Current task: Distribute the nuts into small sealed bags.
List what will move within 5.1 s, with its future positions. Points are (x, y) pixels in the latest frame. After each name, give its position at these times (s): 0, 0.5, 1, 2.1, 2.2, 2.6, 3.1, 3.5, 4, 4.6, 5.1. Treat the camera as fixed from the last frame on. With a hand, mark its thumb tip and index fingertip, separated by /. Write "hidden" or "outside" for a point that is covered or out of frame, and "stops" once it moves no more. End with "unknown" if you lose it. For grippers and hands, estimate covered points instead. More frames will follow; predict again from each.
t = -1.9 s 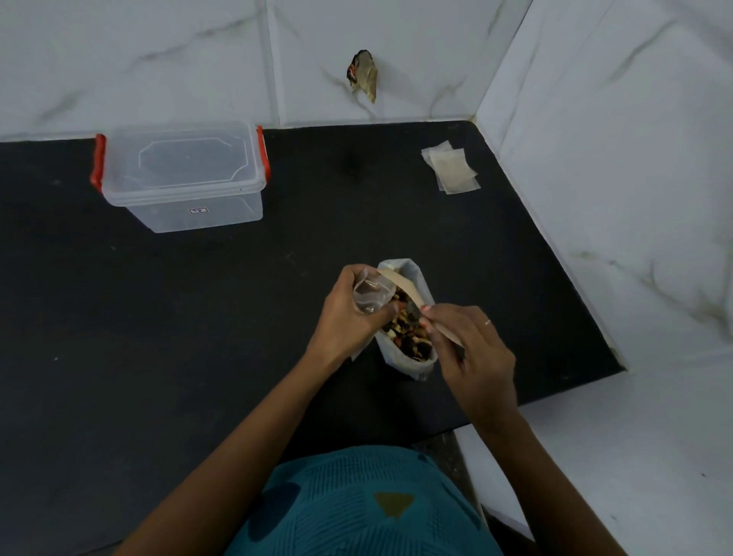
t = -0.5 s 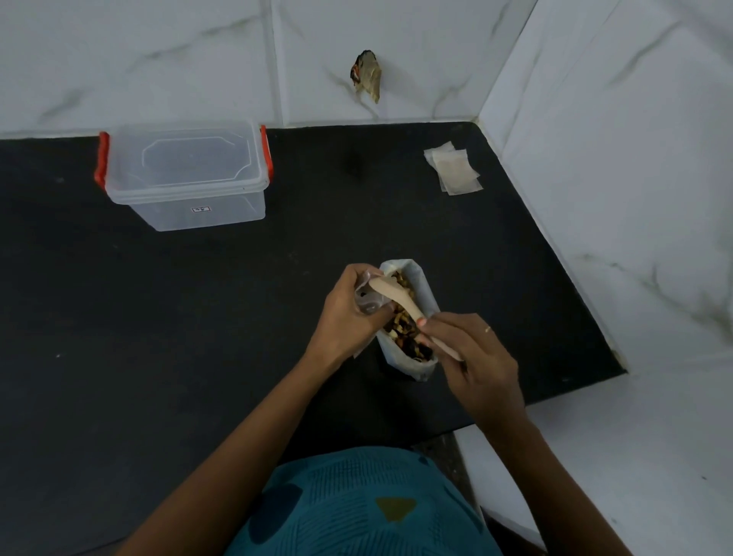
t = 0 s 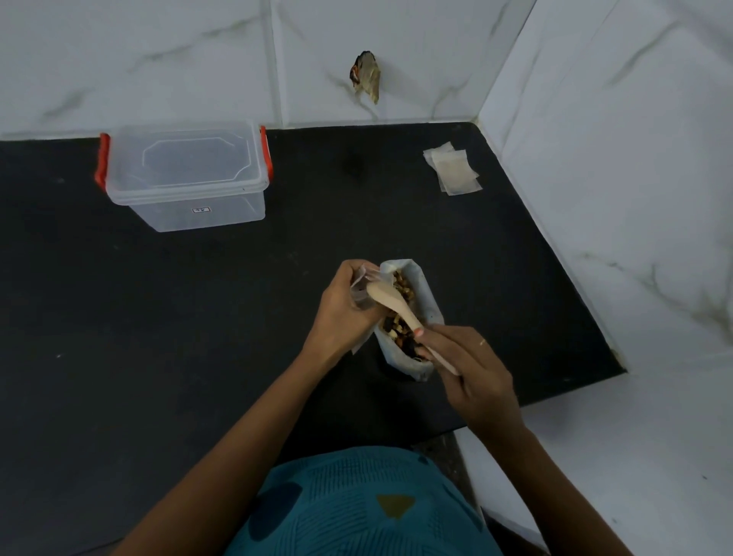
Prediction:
wooden spoon: (410, 319) (434, 303) (436, 292) (416, 302) (424, 302) (466, 290) (423, 318) (409, 295) (424, 301) (458, 306) (438, 317)
small clear zip bag: (364, 295) (366, 293) (377, 300) (378, 300) (376, 300) (361, 302) (361, 319) (362, 321) (364, 319) (361, 322) (366, 326)
left hand: (393, 296)/(382, 271) (386, 295)/(377, 270) (397, 306)/(389, 277) (403, 309)/(391, 271) (396, 308)/(388, 271) (381, 307)/(371, 275) (379, 323)/(373, 298) (379, 322)/(375, 296) (382, 320)/(377, 293) (379, 324)/(374, 296) (381, 330)/(377, 301)
right hand: (435, 344)/(424, 322) (458, 329)/(448, 310) (462, 298)/(453, 282) (435, 321)/(427, 303) (446, 321)/(439, 304) (487, 293)/(480, 282) (431, 319)/(425, 314) (421, 309)/(413, 300) (437, 312)/(429, 304) (469, 308)/(460, 299) (456, 311)/(444, 318)

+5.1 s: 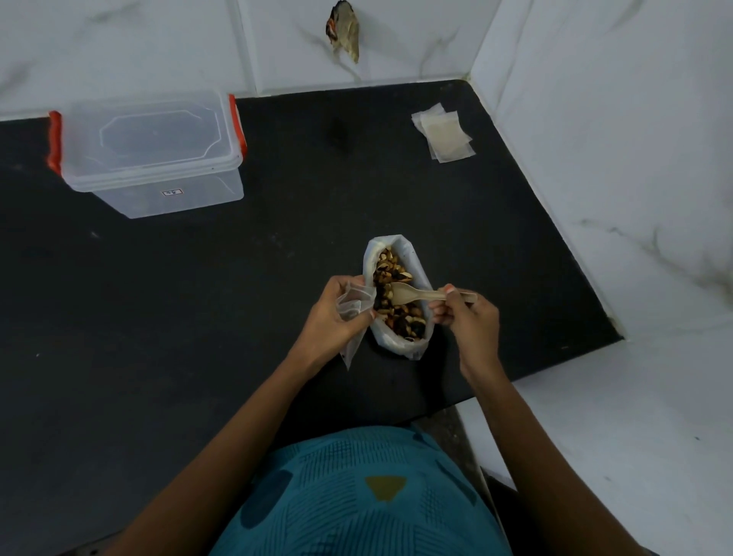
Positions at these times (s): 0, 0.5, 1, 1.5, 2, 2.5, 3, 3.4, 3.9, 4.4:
wooden spoon: (429, 295) (431, 295) (423, 292) (428, 293) (441, 285) (440, 296) (423, 295) (439, 296) (442, 295) (446, 288)
right hand: (448, 288)/(436, 295) (451, 289)/(442, 292) (440, 287)/(428, 291) (451, 289)/(440, 291) (471, 284)/(455, 281) (455, 288)/(447, 290) (438, 288)/(427, 294) (463, 290)/(452, 292) (466, 289)/(455, 291) (474, 283)/(462, 282)

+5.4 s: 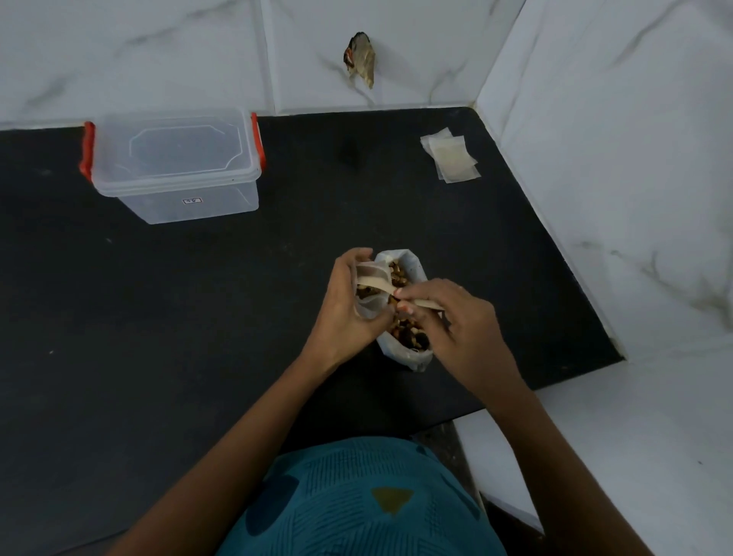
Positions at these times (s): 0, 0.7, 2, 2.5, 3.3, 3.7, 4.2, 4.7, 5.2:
wooden spoon: (393, 291) (397, 298) (422, 321) (419, 330) stops
small clear zip bag: (370, 297) (373, 296) (355, 293) (381, 297) (382, 291) (388, 291) (387, 283) (389, 285) (392, 279)
left hand: (401, 306)/(373, 252) (408, 307)/(374, 257) (372, 304)/(355, 259) (405, 312)/(388, 266) (360, 252)/(375, 247) (390, 263)/(394, 256) (386, 260)/(391, 251) (387, 258)/(390, 244) (383, 249)/(390, 242)
right hand: (410, 300)/(398, 286) (411, 304)/(400, 293) (431, 336)/(425, 326) (391, 306)/(388, 287) (402, 267)/(420, 224) (401, 262)/(433, 233) (405, 258)/(406, 251) (401, 256)/(398, 252) (395, 252)/(389, 246)

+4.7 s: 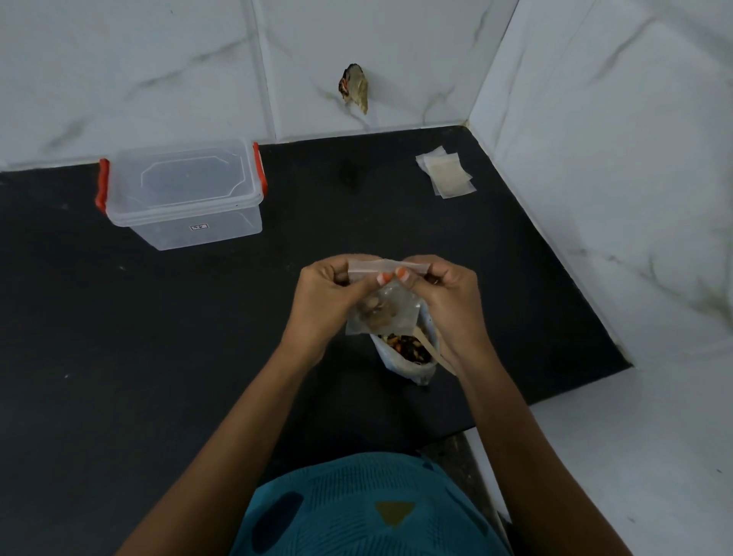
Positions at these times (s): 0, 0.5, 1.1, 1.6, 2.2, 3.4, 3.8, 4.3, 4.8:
small clear zip bag: (386, 299) (388, 293) (391, 248) (364, 202) (328, 181) stops
small clear zip bag: (450, 175) (450, 175) (450, 175) (450, 175) (450, 175) (448, 174) (450, 164) (427, 169) (365, 291)
left hand: (383, 273)/(385, 260) (378, 264)/(385, 257) (362, 224)/(383, 223) (340, 177)/(347, 173) (304, 169)/(296, 165) (440, 175)/(426, 167) (434, 163)/(432, 164) (404, 163)/(405, 161) (346, 263)/(357, 258)
right hand: (396, 270)/(393, 267) (391, 267)/(385, 261) (405, 228)/(393, 224) (381, 184)/(369, 180) (338, 165)/(339, 164) (459, 176)/(466, 169) (467, 162)/(466, 161) (448, 170)/(444, 166) (389, 258)/(382, 245)

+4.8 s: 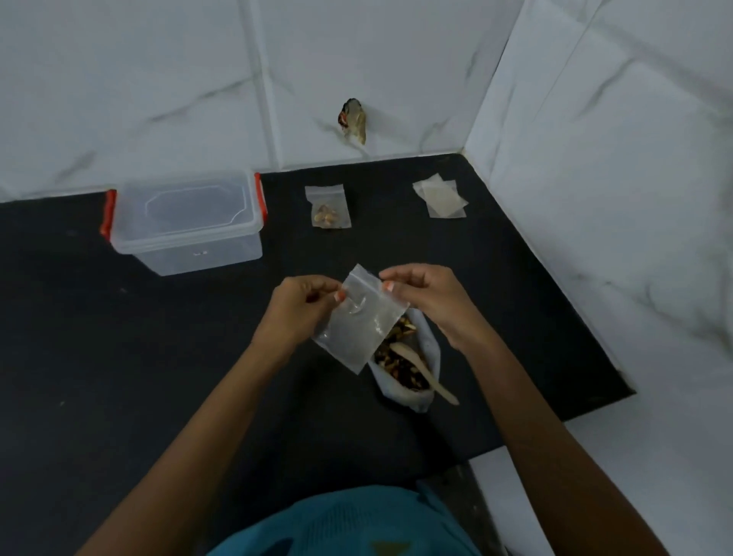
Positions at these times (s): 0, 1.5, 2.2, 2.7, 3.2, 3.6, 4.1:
wooden spoon: (424, 369) (424, 369) (424, 369) (417, 361) (427, 350) (432, 341) (403, 368)
small clear zip bag: (360, 319) (353, 335) (350, 335) (345, 339) (351, 347) (355, 351) (357, 351)
left hand: (341, 291)/(352, 286) (345, 328)/(349, 316) (379, 342)/(361, 310) (374, 349)/(357, 317) (373, 353)/(358, 328) (375, 358)/(359, 334) (375, 357)/(361, 343)
right hand: (384, 286)/(377, 272) (350, 331)/(356, 316) (340, 329)/(346, 307) (415, 364)/(414, 351) (434, 354)/(428, 343) (438, 346)/(435, 334) (415, 383)/(406, 371)

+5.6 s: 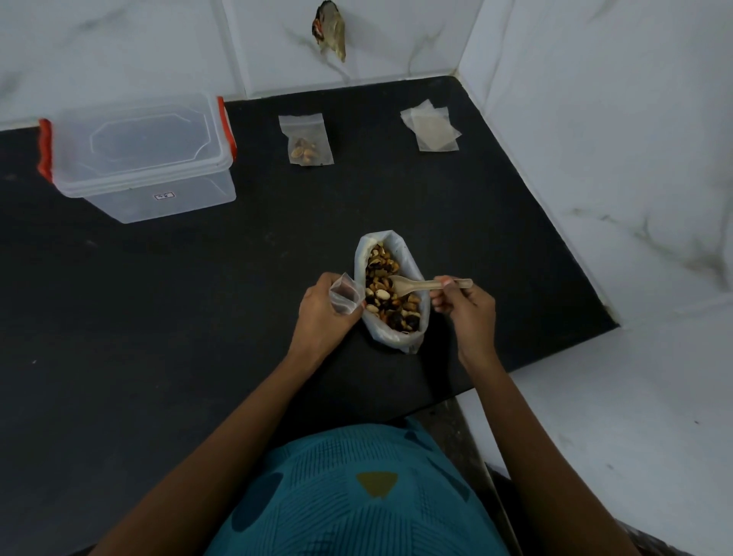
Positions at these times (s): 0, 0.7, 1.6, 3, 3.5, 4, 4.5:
wooden spoon: (427, 284) (439, 283) (390, 265) (423, 281) (418, 284) (415, 283) (410, 284)
small clear zip bag: (346, 295) (346, 292) (360, 276) (343, 292) (348, 295) stops
left hand: (365, 302)/(352, 281) (370, 307)/(349, 268) (395, 285)/(365, 253) (367, 297)/(347, 268) (369, 304)/(353, 274) stops
right hand: (446, 278)/(434, 279) (460, 279)/(451, 278) (402, 257)/(394, 258) (438, 279)/(431, 273) (436, 279)/(426, 278) (438, 279)/(426, 278) (431, 277)/(417, 280)

